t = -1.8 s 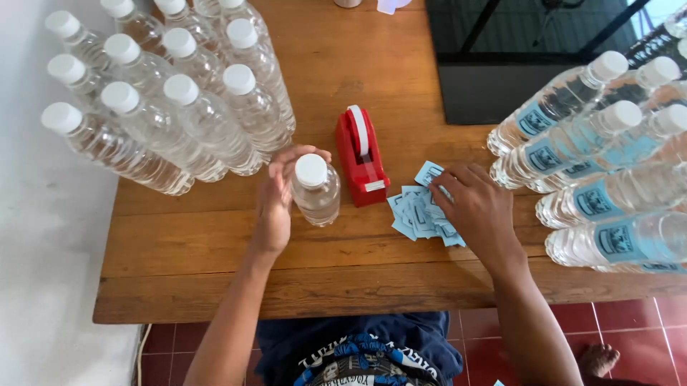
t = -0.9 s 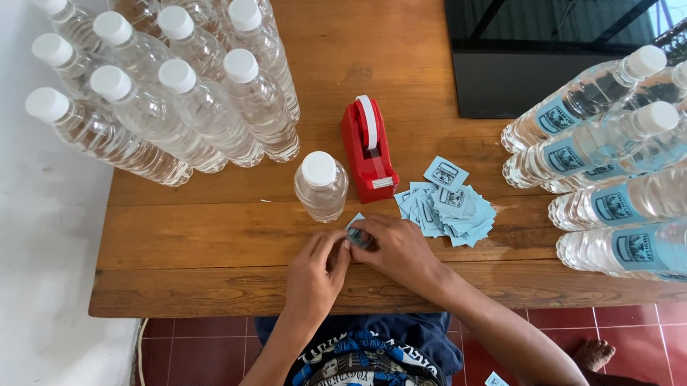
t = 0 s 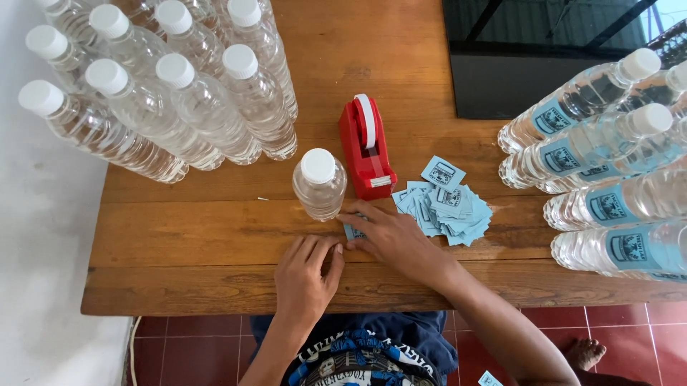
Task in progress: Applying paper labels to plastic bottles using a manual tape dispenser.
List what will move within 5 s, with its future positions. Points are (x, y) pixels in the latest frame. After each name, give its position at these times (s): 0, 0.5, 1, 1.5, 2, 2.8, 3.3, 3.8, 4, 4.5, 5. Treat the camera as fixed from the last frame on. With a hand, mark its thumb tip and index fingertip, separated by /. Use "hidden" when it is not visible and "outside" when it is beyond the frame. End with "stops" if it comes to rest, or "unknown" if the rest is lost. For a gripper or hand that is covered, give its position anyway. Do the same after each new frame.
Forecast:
strip of clear adhesive tape: hidden hidden hidden hidden hidden hidden hidden hidden (378, 167) (389, 190) (390, 200)
left hand: (338, 246)/(339, 245) (339, 246)/(339, 246) (341, 252)/(340, 248) (354, 254)/(356, 253) (361, 236)/(356, 230) (358, 250)/(356, 237) (356, 249)/(355, 237) (356, 249)/(356, 238) (356, 250)/(356, 238) (358, 248)/(358, 237) (383, 230)/(391, 197)
right hand: (349, 242)/(339, 215) (348, 242)/(347, 216) (346, 242)/(348, 228) (366, 234)/(377, 241) (375, 227)/(383, 234) (373, 221)/(393, 226) (375, 163)/(387, 176) (378, 160)/(383, 179) (382, 160)/(388, 180) (395, 201)/(399, 220) (396, 212)/(403, 231)

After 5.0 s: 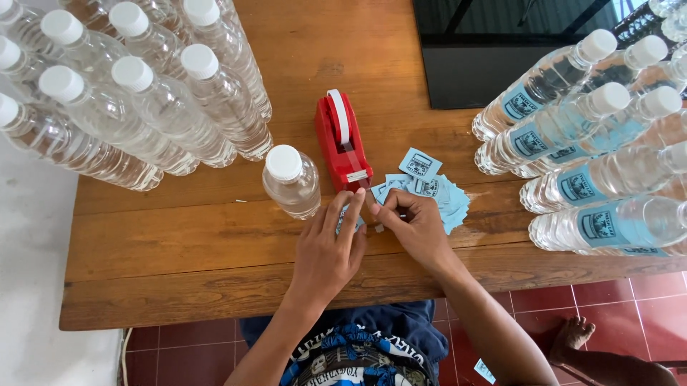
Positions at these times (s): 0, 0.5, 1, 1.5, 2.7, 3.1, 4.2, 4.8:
strip of clear adhesive tape: (366, 194) (367, 196) (367, 197) (367, 197) (355, 216) (343, 238) (336, 227) (340, 223)
left hand: (362, 224)/(366, 191) (361, 218)/(374, 185) (355, 221)/(370, 187) (354, 222)/(370, 187) (343, 249)/(338, 214) (339, 244)/(350, 224) (321, 236)/(324, 231) (322, 234)/(323, 232)
right hand: (373, 206)/(381, 224) (371, 207)/(378, 227) (370, 209)/(382, 231) (373, 207)/(382, 227) (370, 218)/(401, 233) (342, 247)/(367, 251) (349, 218)/(356, 219) (356, 214)/(354, 216)

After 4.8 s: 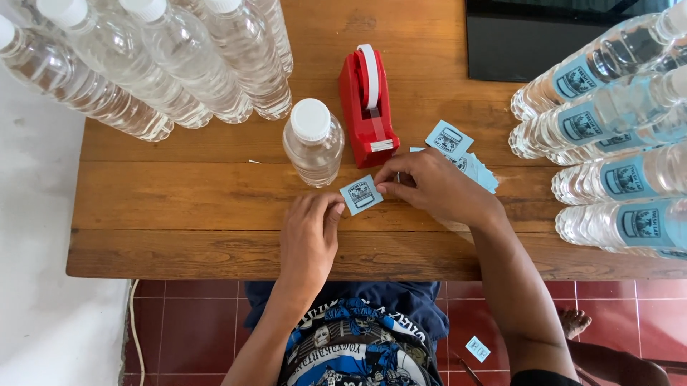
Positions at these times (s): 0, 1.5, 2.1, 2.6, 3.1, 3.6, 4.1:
light blue printed paper label: (361, 194) (361, 195) (344, 196) (336, 174) (331, 176) (323, 175) (319, 174)
strip of clear adhesive tape: (361, 194) (361, 194) (344, 194) (336, 174) (330, 177) (323, 175) (319, 174)
left hand: (341, 204)/(342, 202) (340, 204)/(340, 205) (336, 211)/(307, 184) (320, 184)/(311, 180) (301, 178)/(308, 181) (289, 181)/(292, 172) (332, 189)/(269, 126)
right hand: (379, 186)/(376, 188) (375, 184)/(377, 185) (360, 206)/(364, 168) (346, 166)/(350, 163) (344, 164)/(346, 168) (337, 172)/(339, 172) (323, 173)/(335, 161)

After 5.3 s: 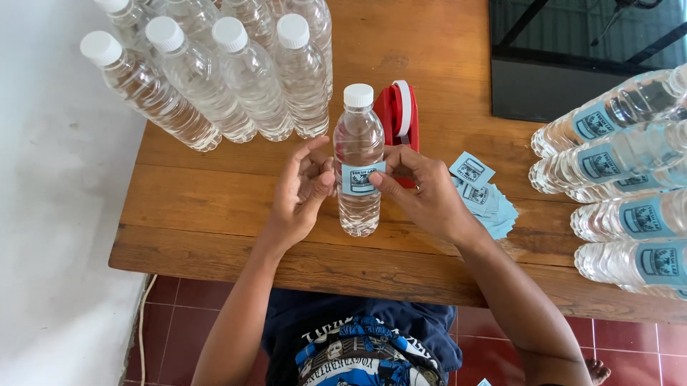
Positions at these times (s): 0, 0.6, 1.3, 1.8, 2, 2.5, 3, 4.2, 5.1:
clear plastic water bottle with white cap: (359, 161) (355, 162) (354, 165) (352, 172) (351, 173) (347, 181) (345, 182) (347, 189) (350, 189)
light blue printed paper label: (362, 179) (361, 179) (360, 180) (357, 187) (356, 188) (348, 196) (345, 193) (346, 201) (346, 201)
left hand: (329, 178)/(324, 137) (327, 171)/(323, 144) (325, 170)/(323, 146) (331, 175)/(319, 140) (332, 179)/(334, 147) (349, 210)/(345, 156) (345, 197)/(352, 160) (348, 208)/(356, 163) (340, 205)/(362, 168)
right hand: (367, 177)/(381, 183) (369, 175)/(382, 183) (366, 176)/(382, 181) (363, 182)/(379, 188) (358, 185)/(378, 191) (359, 194)/(378, 201) (363, 186)/(366, 192) (362, 192)/(372, 201) (367, 202)/(378, 179)

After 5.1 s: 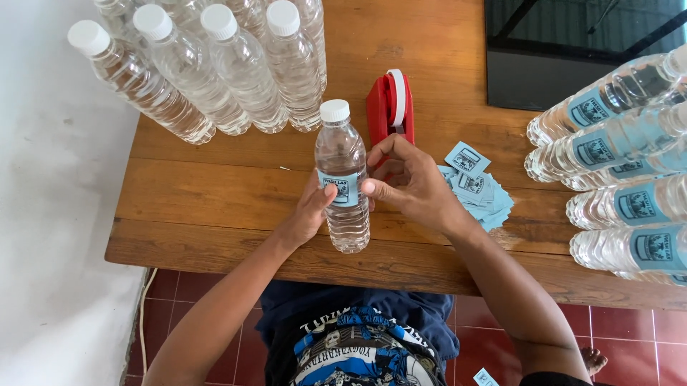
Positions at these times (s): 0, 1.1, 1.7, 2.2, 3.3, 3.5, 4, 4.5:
left hand: (333, 193)/(355, 156) (317, 171)/(363, 152) (322, 179)/(350, 153) (332, 182)/(345, 147) (332, 159)/(330, 194) (327, 172)/(350, 183) (327, 183)/(345, 182) (326, 190)/(339, 158)
right hand: (359, 188)/(370, 166) (362, 180)/(368, 155) (367, 177)/(366, 152) (364, 180)/(365, 152) (362, 188)/(361, 158) (364, 184)/(361, 155) stops

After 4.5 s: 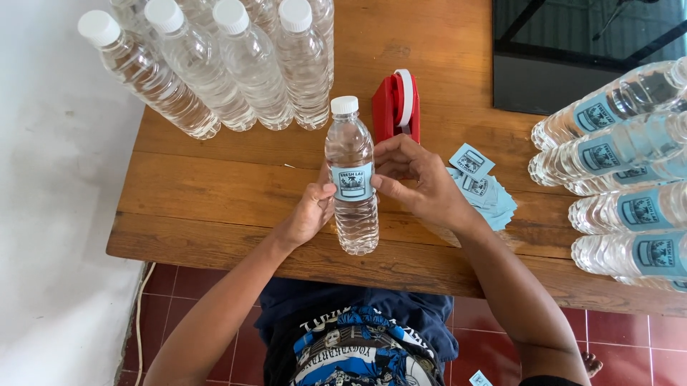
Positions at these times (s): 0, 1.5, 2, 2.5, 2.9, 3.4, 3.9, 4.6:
clear plastic water bottle with white cap: (351, 176) (352, 181) (355, 182) (396, 198) (472, 201) (651, 194) (639, 188) (663, 186)
light blue printed paper label: (352, 182) (351, 186) (356, 192) (398, 221) (467, 224) hidden hidden hidden
left hand: (331, 189)/(344, 156) (349, 189)/(351, 143) (342, 193)/(359, 151) (366, 213)/(389, 170) (393, 212)/(409, 208) (390, 226)/(402, 225) stops
right hand: (372, 182)/(369, 152) (354, 193)/(369, 154) (370, 189)/(369, 151) (378, 212)/(400, 178) (452, 219)/(492, 185) (617, 190)/outside (609, 177)/outside (639, 172)/outside

